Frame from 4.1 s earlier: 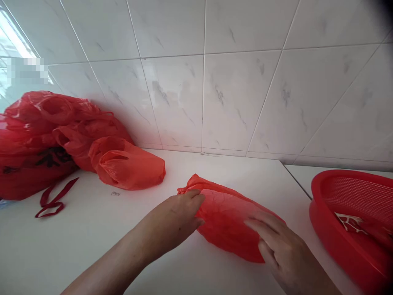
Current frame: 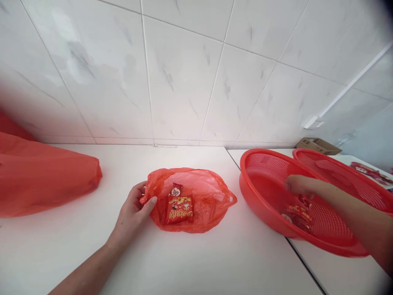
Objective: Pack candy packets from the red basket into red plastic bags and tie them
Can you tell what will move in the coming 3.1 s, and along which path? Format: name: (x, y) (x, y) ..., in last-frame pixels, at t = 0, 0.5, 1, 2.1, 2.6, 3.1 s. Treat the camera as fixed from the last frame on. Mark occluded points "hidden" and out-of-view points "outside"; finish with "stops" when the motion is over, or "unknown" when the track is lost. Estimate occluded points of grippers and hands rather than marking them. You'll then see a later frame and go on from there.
red and white candy packets: hidden (285, 189) (256, 168) (190, 202) stops
red and gold candy packets: (298, 219) (298, 219) (298, 219) hidden (276, 197) (253, 182)

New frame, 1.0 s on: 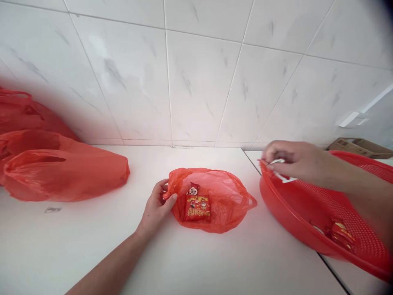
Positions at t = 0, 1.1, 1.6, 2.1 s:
red and white candy packets: (279, 170) (207, 201) stops
red and gold candy packets: (340, 234) hidden (303, 203) (277, 184)

